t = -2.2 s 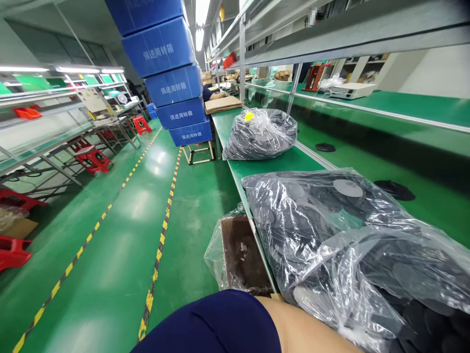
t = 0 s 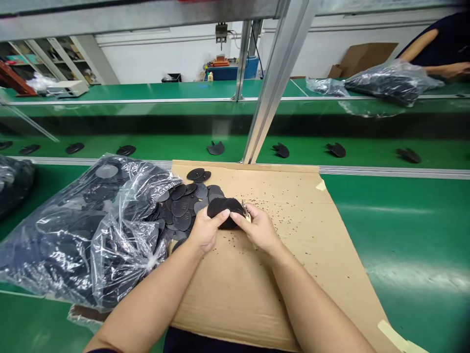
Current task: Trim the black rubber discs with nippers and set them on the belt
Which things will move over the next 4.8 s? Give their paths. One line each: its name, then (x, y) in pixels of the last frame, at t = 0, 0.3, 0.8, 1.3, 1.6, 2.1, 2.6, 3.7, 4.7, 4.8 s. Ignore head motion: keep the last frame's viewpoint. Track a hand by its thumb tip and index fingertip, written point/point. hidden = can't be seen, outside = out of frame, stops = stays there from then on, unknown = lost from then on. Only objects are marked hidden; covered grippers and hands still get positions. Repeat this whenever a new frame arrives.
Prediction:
small nippers with cream handles: (247, 213) (249, 216) (245, 220) (246, 215) (254, 214) (256, 211) (260, 209) (231, 214) stops
black rubber disc: (225, 211) (226, 213) (228, 212) (231, 208) (185, 137) (172, 151) stops
notched black rubber disc: (215, 148) (215, 148) (215, 148) (215, 148) (215, 148) (210, 146) (213, 177) (212, 209) stops
left hand: (230, 210)/(228, 203) (230, 214)/(225, 208) (227, 211)/(228, 203) (229, 205)/(224, 199) (179, 148)/(179, 141) (210, 150)/(201, 142) (208, 166)/(206, 166) (210, 196)/(207, 191) stops
right hand: (232, 212)/(235, 215) (232, 215)/(235, 215) (234, 218)/(228, 211) (238, 212)/(235, 205) (241, 206)/(250, 194) (241, 204)/(253, 195) (244, 203)/(255, 197) (226, 218)/(228, 203) stops

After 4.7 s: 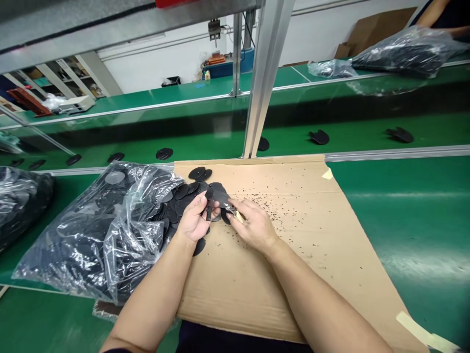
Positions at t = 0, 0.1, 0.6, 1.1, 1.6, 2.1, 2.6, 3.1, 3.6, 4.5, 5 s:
small nippers with cream handles: (234, 211) (234, 212) (229, 218) (227, 219) (226, 220) (228, 223) (226, 202) (227, 197) (246, 190) (244, 205) (237, 209)
notched black rubber disc: (208, 205) (210, 205) (212, 210) (212, 211) (213, 213) (216, 215) (200, 207) (197, 192) (193, 194) (203, 198) (208, 199)
flat black oval disc: hidden hidden hidden hidden hidden hidden (216, 191) (216, 194) (226, 193) (223, 209) (216, 195)
left hand: (209, 196)/(209, 191) (210, 195)/(209, 191) (214, 197)/(216, 194) (215, 197)/(218, 195) (217, 199)/(220, 197) (221, 201)/(223, 199) (206, 199)/(211, 193) (199, 192)/(197, 190) (201, 192)/(198, 194) (217, 199)/(211, 194) (219, 200)/(214, 193)
right hand: (231, 213)/(228, 201) (230, 215)/(227, 201) (226, 222)/(222, 209) (226, 223)/(221, 212) (226, 226)/(221, 215) (232, 229)/(224, 223) (223, 206)/(223, 196) (222, 200)/(224, 189) (231, 190)/(234, 186) (232, 204)/(235, 208) (225, 206)/(231, 214)

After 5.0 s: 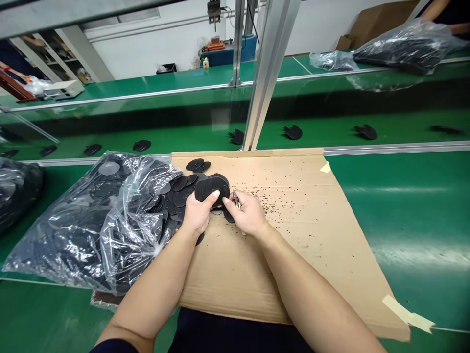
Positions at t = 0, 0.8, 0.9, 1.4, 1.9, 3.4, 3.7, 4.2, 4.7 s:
small nippers with cream handles: (237, 201) (243, 204) (243, 204) (235, 202) (233, 202) (254, 190) (236, 196) (258, 193) (247, 202)
notched black rubber disc: (209, 190) (219, 200) (219, 200) (218, 193) (218, 196) (172, 148) stops
notched black rubber disc: (236, 137) (236, 137) (236, 137) (236, 137) (236, 137) (217, 138) (204, 180) (212, 209) (219, 210)
flat black oval disc: (217, 186) (222, 199) (222, 199) (219, 194) (218, 196) hidden hidden hidden hidden
flat black oval disc: (229, 214) (229, 214) (229, 214) (229, 214) (229, 214) (229, 214) (233, 213) (245, 197) (220, 210)
left hand: (219, 191)/(214, 185) (226, 203)/(225, 197) (226, 203)/(224, 197) (217, 192)/(220, 189) (218, 193)/(222, 191) (209, 125)/(209, 125) (208, 177)/(201, 175) (218, 196)/(209, 190) (228, 209)/(221, 197)
right hand: (225, 197)/(231, 206) (226, 198)/(232, 202) (226, 199)/(233, 202) (226, 201)/(219, 195) (226, 200)/(219, 196) (244, 182)/(247, 182) (232, 206)/(238, 202) (243, 194)/(242, 189) (232, 205)/(235, 206)

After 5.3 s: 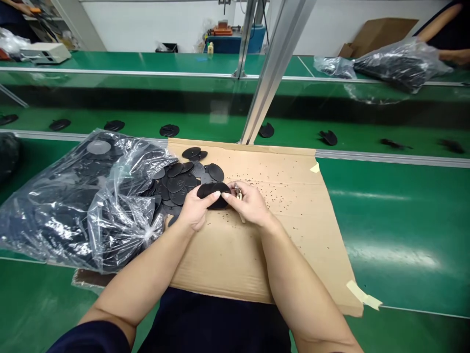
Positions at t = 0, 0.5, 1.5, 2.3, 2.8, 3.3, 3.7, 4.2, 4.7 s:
small nippers with cream handles: (239, 195) (237, 198) (238, 191) (222, 191) (220, 190) (237, 185) (227, 199) (220, 201) (218, 203)
notched black rubber disc: (214, 195) (216, 196) (206, 187) (206, 187) (206, 186) (208, 186) (211, 187) (203, 196) (205, 197)
left hand: (221, 193)/(215, 186) (223, 195)/(218, 191) (207, 182)/(207, 176) (206, 182)/(204, 175) (208, 182)/(205, 174) (208, 183)/(201, 171) (211, 181)/(207, 178) (209, 181)/(209, 180) (211, 182)/(211, 181)
right hand: (224, 193)/(225, 193) (219, 197)/(230, 202) (222, 196)/(232, 174) (222, 195)/(219, 184) (225, 194)/(219, 185) (232, 187)/(228, 179) (218, 201)/(216, 193) (220, 204)/(214, 196) (220, 207)/(215, 199)

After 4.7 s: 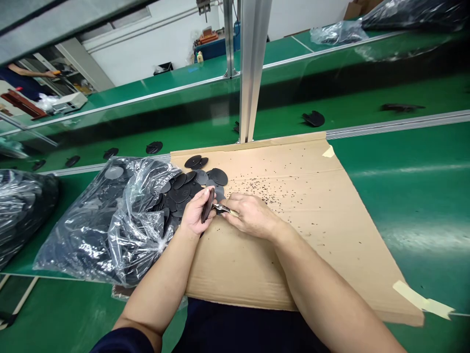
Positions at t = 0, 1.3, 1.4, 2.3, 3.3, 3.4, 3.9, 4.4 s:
small nippers with cream handles: (222, 209) (239, 189) (240, 188) (239, 190) (247, 185) (244, 186) (245, 186) (251, 193)
notched black rubber disc: (208, 205) (207, 194) (206, 193) (172, 144) stops
notched black rubber disc: (237, 127) (237, 127) (237, 127) (237, 127) (216, 129) (205, 143) (197, 139) (229, 199)
left hand: (212, 189)/(212, 188) (204, 189)/(200, 183) (204, 189)/(199, 182) (194, 147)/(196, 133) (209, 131)/(206, 125) (203, 136)/(200, 136) (198, 138)/(191, 133) (221, 200)/(218, 172)
right hand: (225, 213)/(220, 206) (234, 192)/(233, 186) (235, 191)/(234, 186) (236, 192)/(235, 187) (242, 185)/(241, 180) (239, 187)/(238, 182) (241, 189)/(239, 183) (237, 189)/(236, 185)

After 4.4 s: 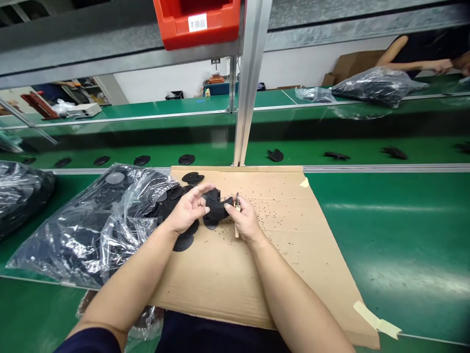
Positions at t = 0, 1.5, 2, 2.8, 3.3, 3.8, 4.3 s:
small nippers with cream handles: (237, 208) (218, 210) (220, 210) (215, 216) stops
notched black rubber disc: (219, 208) (195, 204) (196, 201) (201, 205) (204, 209) (206, 211) (188, 199)
left hand: (212, 210)/(212, 186) (202, 203)/(200, 196) (204, 201)/(198, 195) (204, 201)/(205, 196) (207, 204)/(208, 199) (206, 205)/(208, 201) (193, 203)/(195, 196)
right hand: (226, 203)/(226, 200) (218, 213)/(214, 205) (220, 213)/(214, 206) (215, 219)/(209, 208) (216, 222)/(209, 213) (219, 224)/(212, 219) (214, 218)/(213, 214)

